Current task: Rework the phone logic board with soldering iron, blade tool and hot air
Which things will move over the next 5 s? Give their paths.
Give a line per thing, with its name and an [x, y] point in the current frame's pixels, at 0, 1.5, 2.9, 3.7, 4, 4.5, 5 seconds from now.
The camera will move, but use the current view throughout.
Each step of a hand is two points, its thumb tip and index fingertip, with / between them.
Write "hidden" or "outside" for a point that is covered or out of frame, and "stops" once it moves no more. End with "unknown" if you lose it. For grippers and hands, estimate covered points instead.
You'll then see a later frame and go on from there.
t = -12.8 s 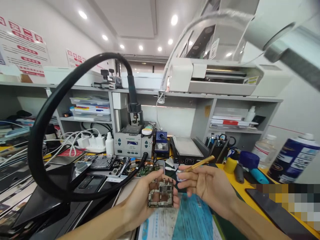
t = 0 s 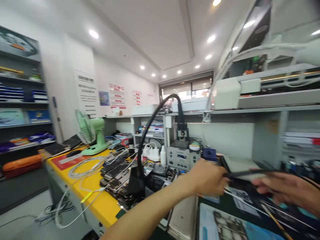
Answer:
black soldering iron: [253, 175] [246, 194] [272, 209] [272, 214] stops
left hand: [228, 183]/[221, 180] [218, 238]/[222, 212] [219, 237]/[226, 212] [222, 239]/[227, 216] stops

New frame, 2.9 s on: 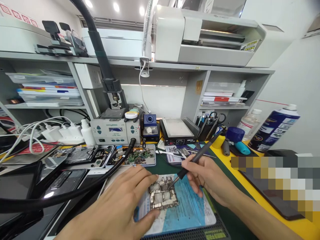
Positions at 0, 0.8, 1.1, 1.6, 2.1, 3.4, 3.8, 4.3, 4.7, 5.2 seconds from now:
black soldering iron: [195, 160] [195, 165] [194, 165] [194, 165] [195, 166] [193, 167] stops
left hand: [152, 207]/[160, 179] [154, 210]/[161, 182] [155, 211]/[161, 183] [155, 210]/[162, 183] [154, 210]/[161, 182] [157, 212]/[162, 184] [157, 212]/[162, 183] [156, 215]/[162, 185] [156, 214]/[162, 185] [156, 212]/[161, 185]
right hand: [180, 160]/[187, 169] [176, 170]/[182, 178] [176, 171]/[182, 179] [176, 171]/[183, 177] [176, 171]/[182, 178] [177, 169]/[182, 178] [176, 168]/[182, 178] [174, 170]/[176, 176] [171, 173]/[175, 176] [170, 173]/[176, 178]

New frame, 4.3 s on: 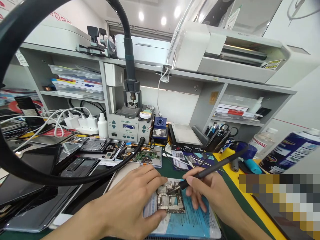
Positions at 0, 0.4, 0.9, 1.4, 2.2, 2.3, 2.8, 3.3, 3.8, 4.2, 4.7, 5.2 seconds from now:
black soldering iron: [203, 174] [202, 174] [202, 176] [202, 177] [202, 177] [202, 177] [202, 177] [202, 176] [202, 177] [203, 177] [209, 185] [197, 217]
right hand: [184, 174]/[184, 181] [180, 177]/[182, 181] [179, 177]/[183, 183] [180, 176]/[183, 183] [180, 177]/[183, 183] [180, 177]/[183, 183] [181, 178]/[183, 183] [181, 178]/[183, 183] [181, 178]/[182, 183] [181, 181]/[183, 183] [184, 188]/[184, 191] [187, 211]/[184, 211]

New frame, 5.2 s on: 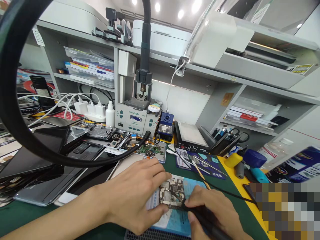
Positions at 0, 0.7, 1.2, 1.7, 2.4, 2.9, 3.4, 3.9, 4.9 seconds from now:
black soldering iron: [201, 217] [198, 219] [198, 220] [198, 220] [198, 221] [197, 220] [195, 216] [190, 213] [194, 216]
right hand: [190, 209]/[187, 209] [193, 212]/[187, 214] [193, 213]/[187, 215] [193, 213]/[187, 216] [192, 213]/[188, 215] [192, 211]/[188, 216] [194, 209]/[191, 218] [196, 207]/[192, 219] [194, 208]/[192, 217]

